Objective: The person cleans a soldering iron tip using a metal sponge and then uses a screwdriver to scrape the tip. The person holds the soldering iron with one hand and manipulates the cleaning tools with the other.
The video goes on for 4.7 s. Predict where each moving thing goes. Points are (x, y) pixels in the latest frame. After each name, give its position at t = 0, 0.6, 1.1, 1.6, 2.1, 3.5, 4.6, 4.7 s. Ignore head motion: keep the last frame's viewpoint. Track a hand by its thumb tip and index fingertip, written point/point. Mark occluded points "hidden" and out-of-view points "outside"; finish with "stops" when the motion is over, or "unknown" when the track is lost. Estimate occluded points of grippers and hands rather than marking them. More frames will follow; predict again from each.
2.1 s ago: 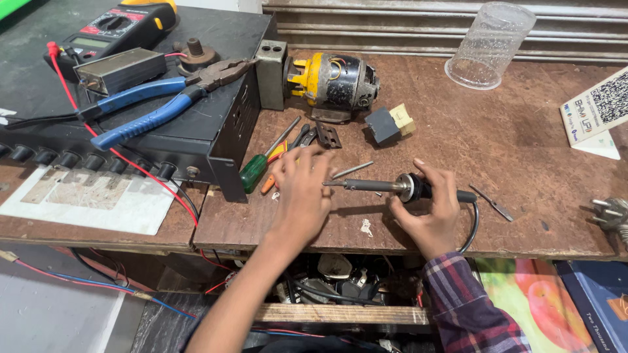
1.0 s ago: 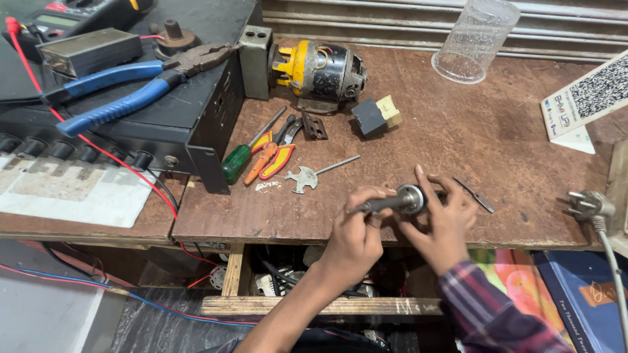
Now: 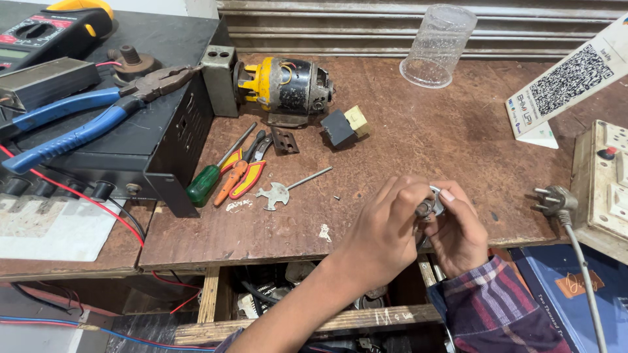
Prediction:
soldering iron: (429, 206) (425, 213) (440, 214) (430, 194) (424, 188) (441, 174) stops
left hand: (416, 211)/(427, 191) (418, 228)/(438, 180) (434, 234)/(441, 190) (421, 209)/(429, 168) (417, 208)/(423, 173) (423, 186)/(453, 155) (419, 188)/(430, 155) (420, 186)/(429, 156)
right hand: (449, 194)/(433, 186) (449, 207)/(423, 189) (458, 198)/(441, 177) (449, 189)/(448, 167) (428, 204)/(439, 177) (441, 189)/(457, 162) (438, 194)/(459, 169) (436, 193)/(456, 170)

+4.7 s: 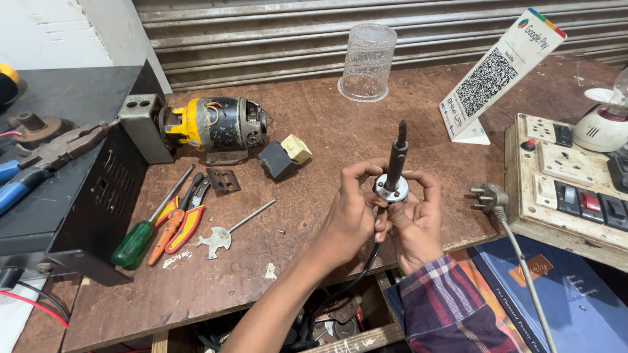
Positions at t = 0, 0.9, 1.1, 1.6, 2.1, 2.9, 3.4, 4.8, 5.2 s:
soldering iron: (391, 184) (390, 186) (391, 187) (424, 176) (420, 178) (396, 191) (399, 191) (392, 192) (389, 193)
left hand: (376, 196)/(378, 167) (362, 200)/(374, 151) (361, 198)/(368, 150) (291, 244)/(299, 230) (325, 199)/(331, 189) (388, 173)/(394, 165) (377, 182)/(388, 171) stops
right hand: (393, 200)/(409, 174) (392, 200)/(406, 175) (391, 202)/(408, 175) (413, 206)/(443, 168) (411, 211)/(438, 170) (398, 206)/(410, 178) (401, 204)/(414, 175) (396, 205)/(405, 178) (393, 207)/(403, 178)

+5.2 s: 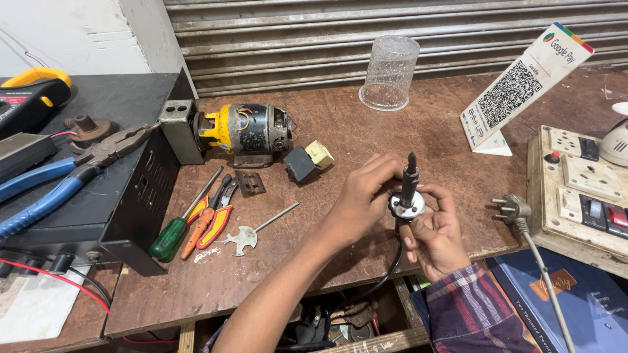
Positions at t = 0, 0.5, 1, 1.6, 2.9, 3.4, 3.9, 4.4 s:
soldering iron: (406, 201) (407, 200) (406, 201) (404, 203) (396, 199) (397, 198) (392, 199) (389, 201)
left hand: (395, 188)/(403, 181) (399, 187)/(404, 179) (391, 193)/(406, 180) (390, 198)/(403, 184) (407, 198)/(376, 166) (407, 196)/(365, 164) (404, 197)/(365, 165) (401, 194)/(382, 187)
right hand: (409, 215)/(421, 186) (413, 212)/(422, 185) (412, 212)/(422, 186) (409, 215)/(420, 187) (399, 223)/(416, 191) (400, 219)/(417, 189) (401, 213)/(411, 191) (394, 224)/(410, 193)

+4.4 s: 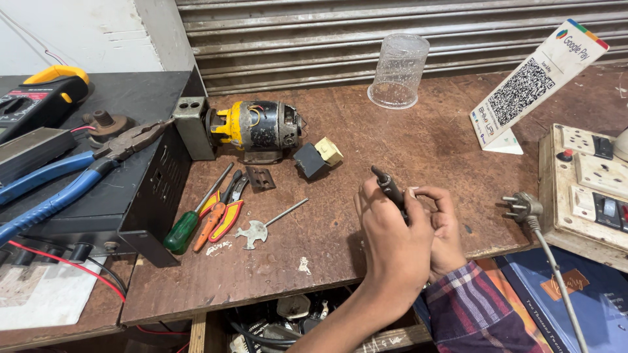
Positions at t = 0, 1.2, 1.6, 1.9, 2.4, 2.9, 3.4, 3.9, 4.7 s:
soldering iron: (397, 199) (372, 204) (350, 215) (353, 215) (347, 221) stops
axe-shaped metal screwdriver: (267, 224) (267, 224) (267, 224) (267, 224) (267, 224) (268, 223) (254, 230) (265, 230) (267, 229)
left hand: (410, 192)/(390, 185) (371, 214)/(343, 190) (347, 221)/(319, 198) (352, 221)/(333, 204) (275, 243)/(262, 216) (261, 231)/(269, 218) (243, 212)/(251, 196) (248, 204)/(253, 206) (249, 203)/(254, 205)
right hand: (402, 222)/(418, 192) (379, 222)/(385, 197) (360, 227)/(356, 204) (361, 226)/(354, 204) (358, 231)/(347, 209) (359, 234)/(344, 215) stops

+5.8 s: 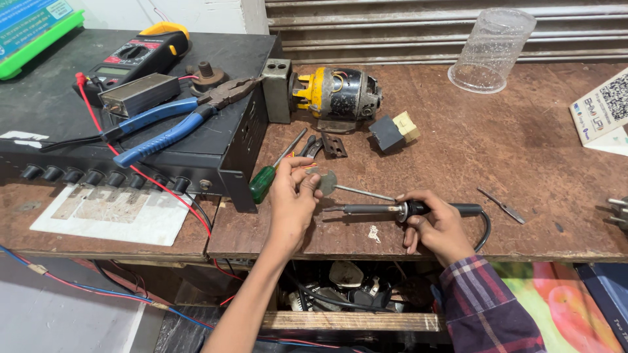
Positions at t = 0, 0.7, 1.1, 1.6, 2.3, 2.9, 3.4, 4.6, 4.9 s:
axe-shaped metal screwdriver: (341, 187) (342, 186) (342, 186) (340, 188) (342, 191) (342, 202) (334, 191) (334, 207) (335, 206)
left hand: (316, 176)/(311, 164) (316, 184)/(316, 165) (316, 180)/(317, 170) (321, 189)/(302, 166) (317, 183)/(325, 188) (312, 209)/(323, 197) (309, 199)/(319, 183) (316, 189)/(318, 199) (316, 190)/(319, 199)

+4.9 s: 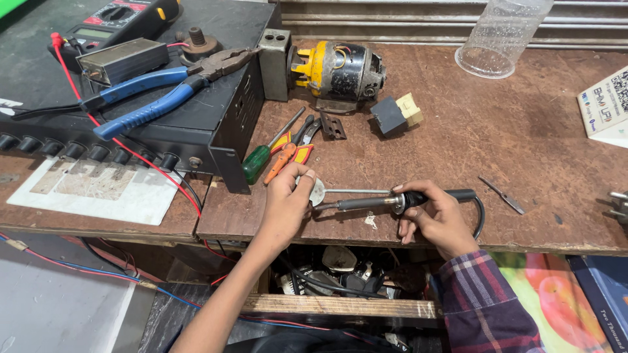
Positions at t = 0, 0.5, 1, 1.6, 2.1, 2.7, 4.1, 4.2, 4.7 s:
soldering iron: (396, 202) (401, 202) (407, 201) (410, 200) (407, 198) (399, 203) (402, 200) stops
axe-shaped metal screwdriver: (331, 190) (336, 192) (345, 186) (347, 187) (344, 189) (334, 207) (340, 206) (340, 205) (339, 199)
left hand: (312, 173)/(315, 183) (324, 175)/(323, 182) (337, 185)/(329, 167) (310, 195)/(327, 179) (317, 210)/(319, 202) (312, 203)/(309, 187) (318, 195)/(313, 183) (318, 194)/(313, 181) (314, 184)/(306, 175)
right hand: (409, 212)/(399, 192) (413, 213)/(402, 192) (419, 210)/(410, 190) (423, 210)/(415, 187) (418, 208)/(413, 185) (410, 211)/(399, 193) (413, 211)/(404, 195) stops

